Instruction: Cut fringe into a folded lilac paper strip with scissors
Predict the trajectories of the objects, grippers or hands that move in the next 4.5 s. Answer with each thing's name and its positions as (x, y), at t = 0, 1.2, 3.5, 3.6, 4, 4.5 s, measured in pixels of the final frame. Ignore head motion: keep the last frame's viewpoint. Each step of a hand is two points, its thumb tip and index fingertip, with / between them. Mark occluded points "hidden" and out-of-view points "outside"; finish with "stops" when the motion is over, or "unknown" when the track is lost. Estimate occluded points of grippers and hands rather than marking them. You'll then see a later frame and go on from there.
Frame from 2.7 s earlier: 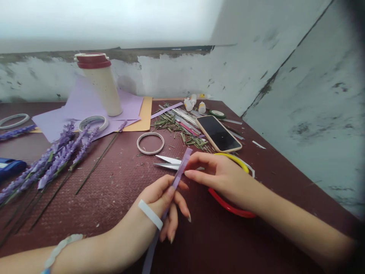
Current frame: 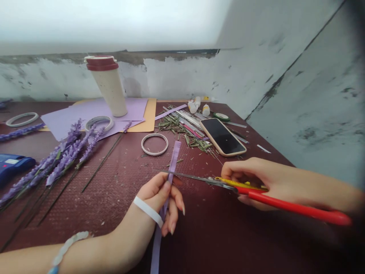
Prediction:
scissors with red and yellow handles: (235, 186) (229, 186) (209, 174) stops
folded lilac paper strip: (170, 180) (170, 180) (171, 182) (173, 183) (190, 200) (191, 201)
left hand: (187, 180)/(179, 197) (184, 180)/(177, 192) (183, 180)/(179, 190) (185, 182)/(183, 193) (202, 196)/(198, 214) (206, 198)/(199, 214)
right hand: (232, 207)/(233, 196) (225, 206)/(228, 195) (217, 183)/(214, 173) unknown

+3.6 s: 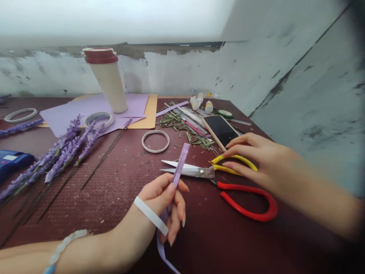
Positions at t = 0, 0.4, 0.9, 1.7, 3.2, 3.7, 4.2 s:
scissors with red and yellow handles: (213, 174) (213, 174) (213, 174) (213, 174) (220, 170) (253, 179) (242, 185)
folded lilac paper strip: (175, 182) (192, 200) (194, 201) (193, 200) (167, 175) (165, 176) (168, 177)
left hand: (188, 181)/(185, 192) (206, 196)/(201, 214) (210, 199)/(202, 215) (206, 197)/(202, 210) (186, 177)/(180, 180) (182, 176)/(177, 181) (182, 178)/(177, 188)

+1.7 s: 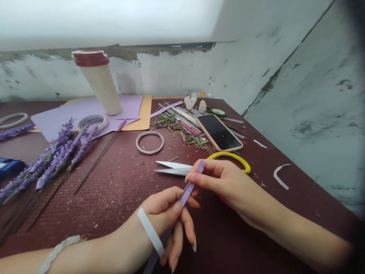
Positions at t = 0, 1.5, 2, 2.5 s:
scissors with red and yellow handles: (204, 170) (213, 169) (242, 176) (232, 183)
folded lilac paper strip: (184, 199) (159, 176) (156, 177) (159, 179)
left hand: (195, 196)/(194, 209) (177, 177)/(171, 180) (173, 177)/(168, 182) (172, 178)/(169, 188)
right hand: (175, 181)/(191, 187) (227, 180)/(221, 169) (236, 185)/(240, 178) (229, 199)/(234, 191)

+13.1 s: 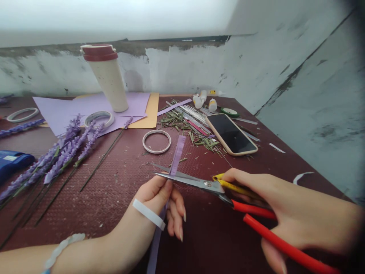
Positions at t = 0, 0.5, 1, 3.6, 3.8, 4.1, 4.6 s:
folded lilac paper strip: (171, 177) (172, 178) (155, 174) (168, 178) (169, 178) (169, 178) (170, 176)
left hand: (199, 179)/(180, 207) (200, 181)/(182, 210) (174, 171)/(168, 188) (198, 182)/(185, 207) (199, 183)/(185, 207) (197, 180)/(186, 203) (187, 178)/(176, 201)

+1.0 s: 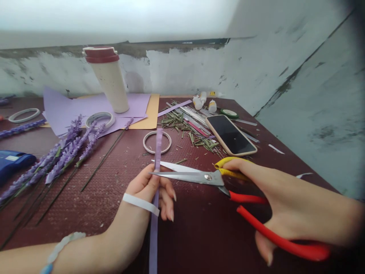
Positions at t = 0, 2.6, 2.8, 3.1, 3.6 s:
folded lilac paper strip: (156, 174) (169, 178) (170, 178) (170, 178) (171, 175)
left hand: (175, 171)/(169, 188) (198, 182)/(185, 206) (199, 183)/(185, 206) (197, 180)/(186, 202) (187, 177)/(177, 201)

